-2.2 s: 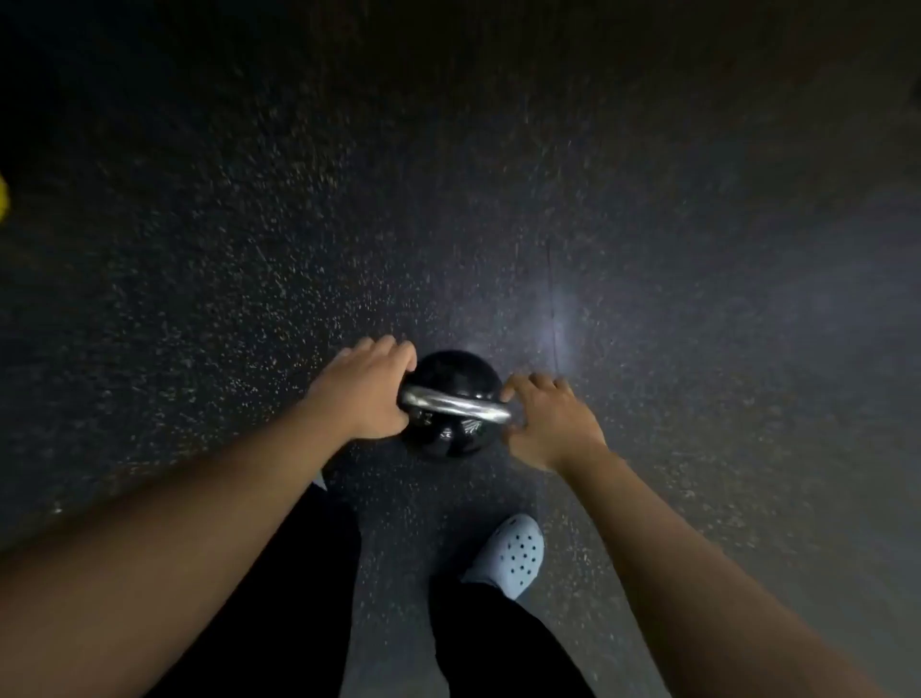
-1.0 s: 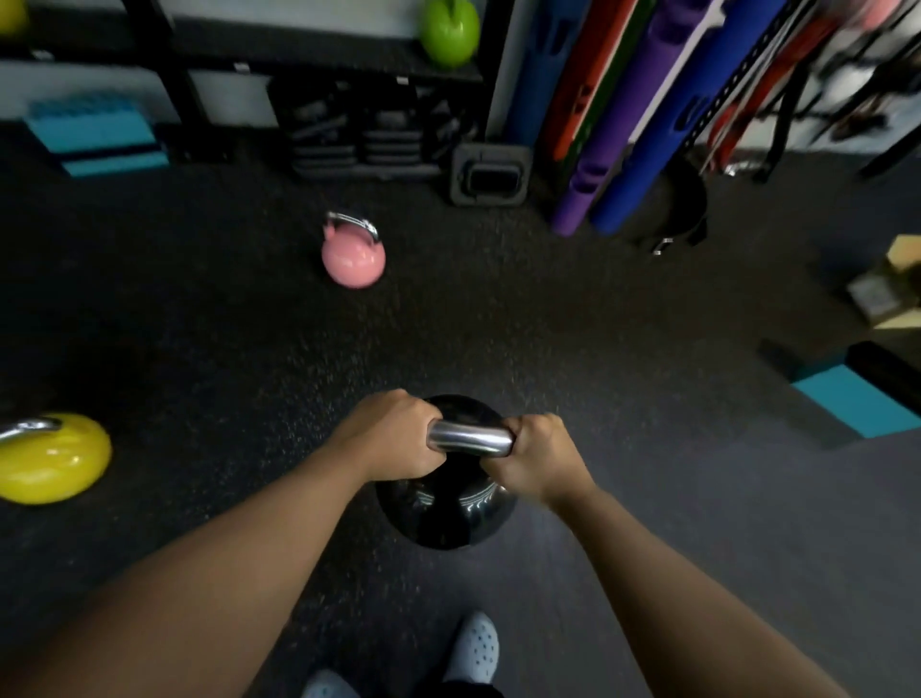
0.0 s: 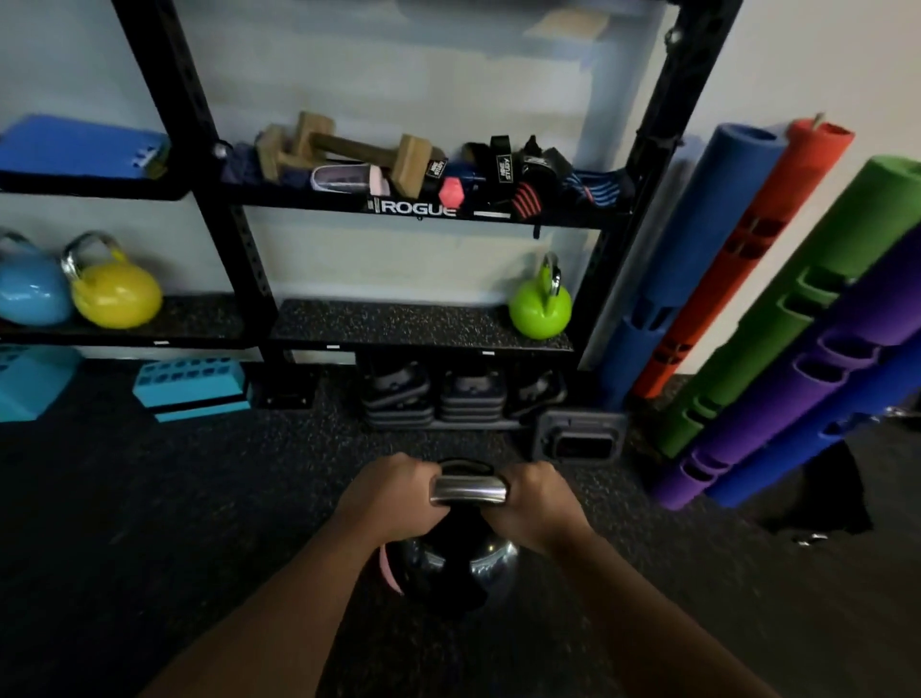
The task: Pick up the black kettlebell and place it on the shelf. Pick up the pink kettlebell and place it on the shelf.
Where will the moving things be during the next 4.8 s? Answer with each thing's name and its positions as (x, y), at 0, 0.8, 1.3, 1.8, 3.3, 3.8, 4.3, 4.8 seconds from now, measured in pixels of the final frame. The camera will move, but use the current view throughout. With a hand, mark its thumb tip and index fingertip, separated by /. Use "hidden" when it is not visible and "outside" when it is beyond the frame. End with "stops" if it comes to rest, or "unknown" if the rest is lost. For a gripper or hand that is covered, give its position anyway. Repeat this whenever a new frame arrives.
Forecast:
black kettlebell: (455, 541) (467, 328) (470, 309) (472, 309) hidden hidden (470, 306) (470, 306)
pink kettlebell: (390, 568) hidden hidden hidden (420, 555) (421, 561) (400, 481) (373, 360)
left hand: (444, 497)/(432, 497) (459, 301)/(454, 298) (462, 284)/(460, 278) (464, 281)/(461, 272) (398, 532)/(414, 515) (400, 533)/(395, 526) (388, 425)/(380, 425) (351, 313)/(344, 312)
right hand: (492, 499)/(500, 497) (482, 308)/(479, 298) (484, 287)/(485, 283) (484, 281)/(487, 274) (436, 541)/(435, 531) (425, 530)/(423, 528) (407, 422)/(411, 426) (369, 314)/(371, 313)

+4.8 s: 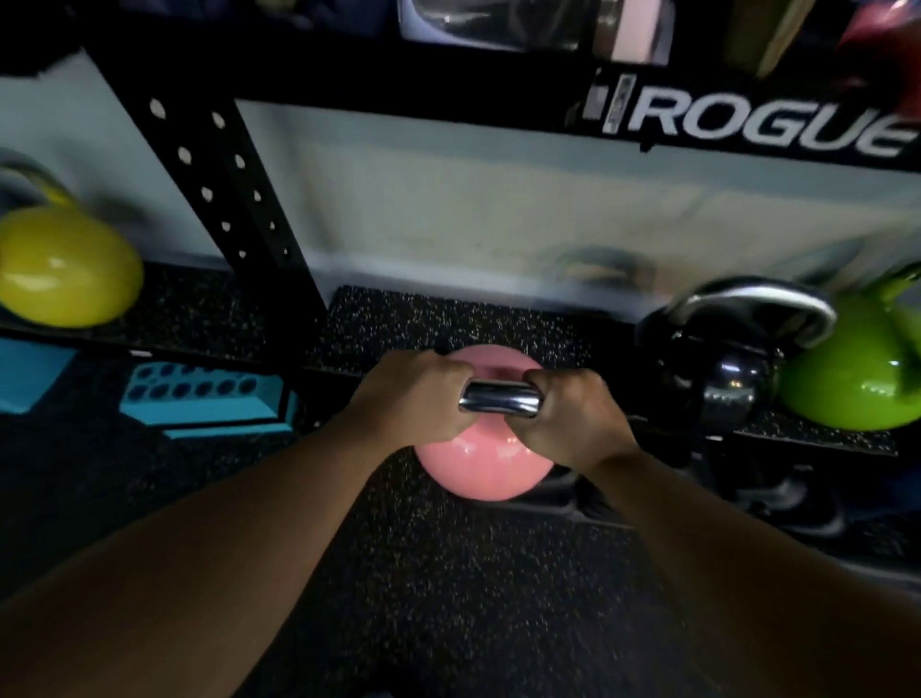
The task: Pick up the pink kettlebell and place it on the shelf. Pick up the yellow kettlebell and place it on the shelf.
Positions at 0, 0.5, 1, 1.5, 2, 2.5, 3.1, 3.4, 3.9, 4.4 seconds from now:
pink kettlebell: (485, 425) (443, 329) (456, 325) (455, 321) (432, 330) stops
left hand: (475, 401)/(457, 393) (418, 284)/(411, 266) (443, 260)/(437, 244) (445, 252)/(436, 230) (283, 340)/(276, 309) outside outside outside outside outside
right hand: (518, 408)/(522, 404) (462, 285)/(461, 277) (484, 264)/(484, 257) (484, 256)/(484, 247) (333, 284)/(321, 263) outside outside outside outside outside

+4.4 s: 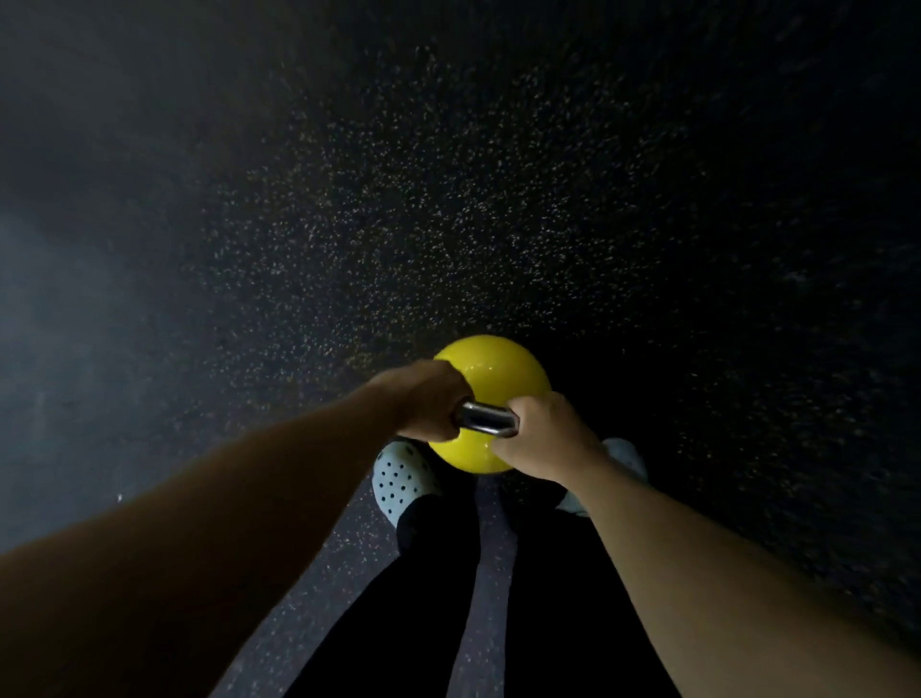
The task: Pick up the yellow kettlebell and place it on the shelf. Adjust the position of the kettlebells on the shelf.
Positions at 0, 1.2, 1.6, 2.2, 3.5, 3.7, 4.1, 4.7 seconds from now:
yellow kettlebell: (489, 403) outside outside outside outside hidden hidden hidden
left hand: (444, 422)/(451, 421) outside unknown
right hand: (498, 438)/(523, 435) outside unknown

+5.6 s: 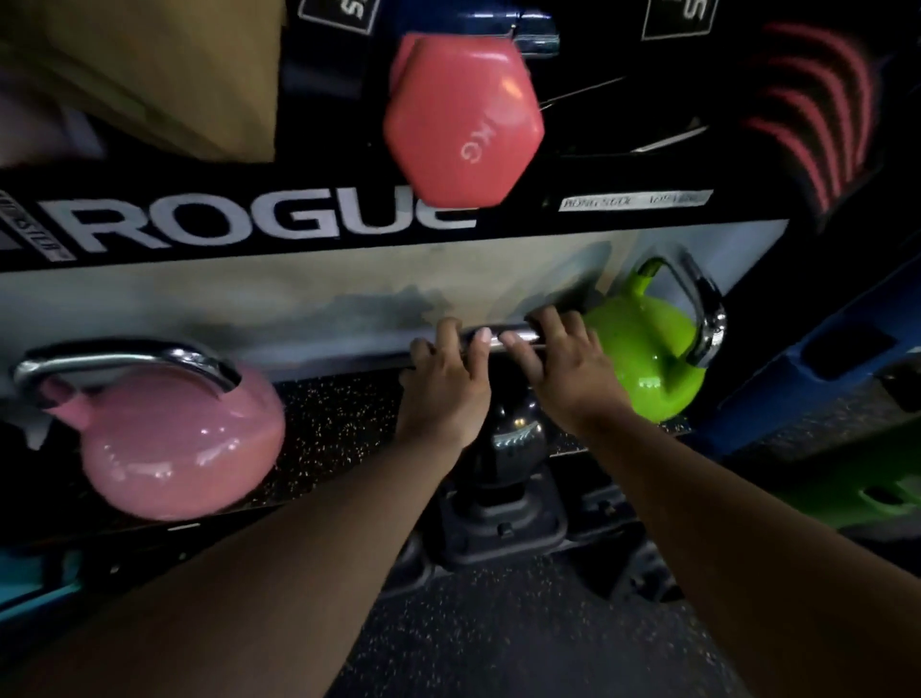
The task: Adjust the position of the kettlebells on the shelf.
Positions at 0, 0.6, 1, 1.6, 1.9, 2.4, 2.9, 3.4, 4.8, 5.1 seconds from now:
black kettlebell: (501, 420) (499, 414) (492, 412) (476, 406) (475, 406) (472, 409) (470, 387) stops
pink kettlebell: (180, 436) (180, 436) (180, 436) (180, 436) (180, 436) (180, 436) (180, 436) (180, 436) (159, 430) (157, 431)
left hand: (486, 332)/(466, 328) (485, 304)/(430, 303) (492, 297)/(438, 287) (470, 283)/(447, 267) (478, 276)/(459, 258) (468, 280)/(462, 267) (454, 310)/(440, 291) (69, 386)/(6, 419) (33, 307)/(69, 286) (32, 313)/(65, 289)
right hand: (506, 343)/(528, 329) (530, 337)/(534, 336) (544, 329)/(515, 335) (515, 331)/(496, 307) (510, 330)/(495, 306) (508, 331)/(496, 307) (499, 329)/(496, 303) (203, 377)/(223, 336) (53, 362)/(76, 328) (36, 367)/(61, 331)

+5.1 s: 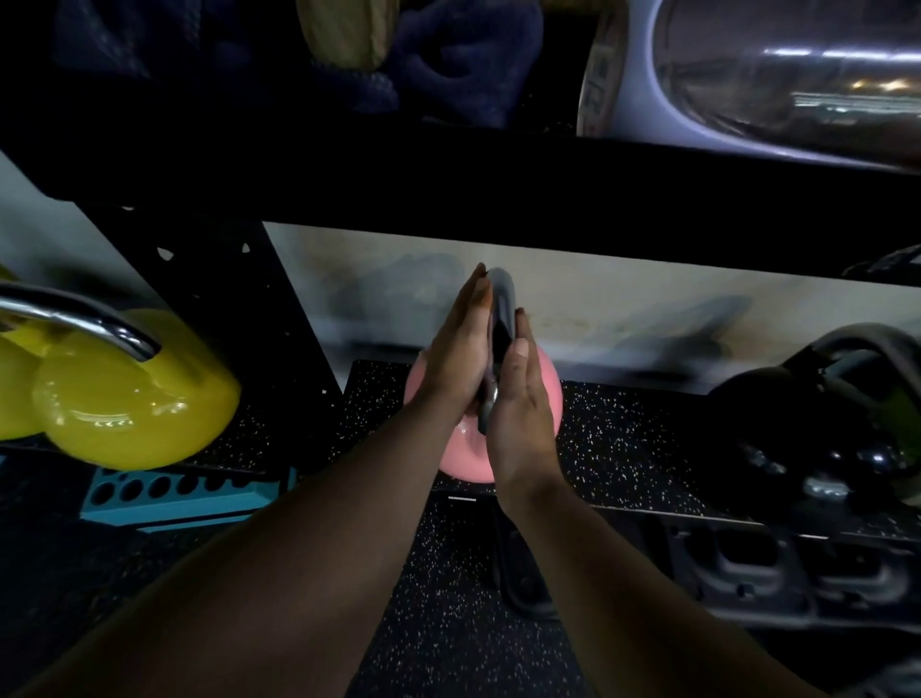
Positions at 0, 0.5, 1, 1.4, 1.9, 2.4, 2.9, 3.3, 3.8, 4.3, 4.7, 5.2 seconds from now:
left hand: (482, 285)/(483, 265) (485, 283)/(487, 264) (483, 282)/(486, 264) (440, 354)/(432, 327) (140, 449)/(144, 419) outside outside outside/(13, 252) (1, 240)/(64, 230) (34, 244)/(85, 224) (24, 242)/(84, 226) (23, 235)/(111, 247)
right hand: (518, 341)/(514, 308) (517, 339)/(518, 306) (518, 346)/(519, 308) (528, 397)/(524, 382) (252, 439)/(265, 420) outside/(42, 283) (18, 303)/(71, 306) (10, 297)/(37, 337) (15, 310)/(40, 284) (7, 308)/(58, 278) (4, 310)/(54, 278) (6, 325)/(45, 290)

